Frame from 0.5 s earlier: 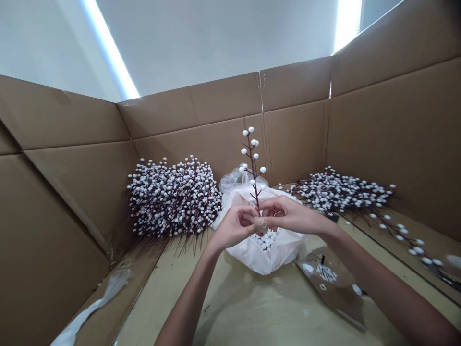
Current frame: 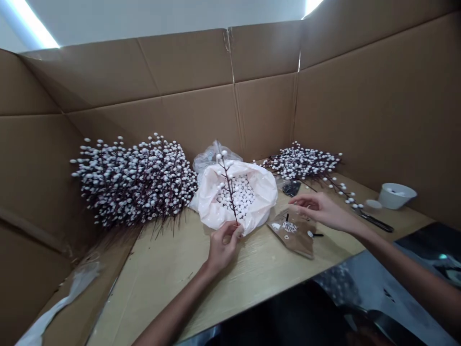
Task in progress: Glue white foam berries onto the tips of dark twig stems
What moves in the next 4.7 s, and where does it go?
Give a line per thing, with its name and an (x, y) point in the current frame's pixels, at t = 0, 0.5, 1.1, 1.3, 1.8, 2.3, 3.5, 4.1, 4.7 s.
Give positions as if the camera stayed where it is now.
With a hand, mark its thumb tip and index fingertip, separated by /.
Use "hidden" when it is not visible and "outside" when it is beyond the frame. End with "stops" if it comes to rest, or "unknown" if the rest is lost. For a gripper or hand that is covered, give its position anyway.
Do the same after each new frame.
small black glue applicator stick: (318, 235) (316, 233) (316, 231) (315, 223) (244, 214) (216, 219) (221, 212) (225, 183) (233, 185)
right hand: (291, 208)/(287, 208) (319, 234)/(317, 233) (317, 231)/(321, 235) (318, 222)/(321, 227) (261, 210)/(260, 208) (246, 210)/(239, 211) (248, 206)/(243, 204) (252, 176)/(252, 172) (251, 185)/(249, 182)

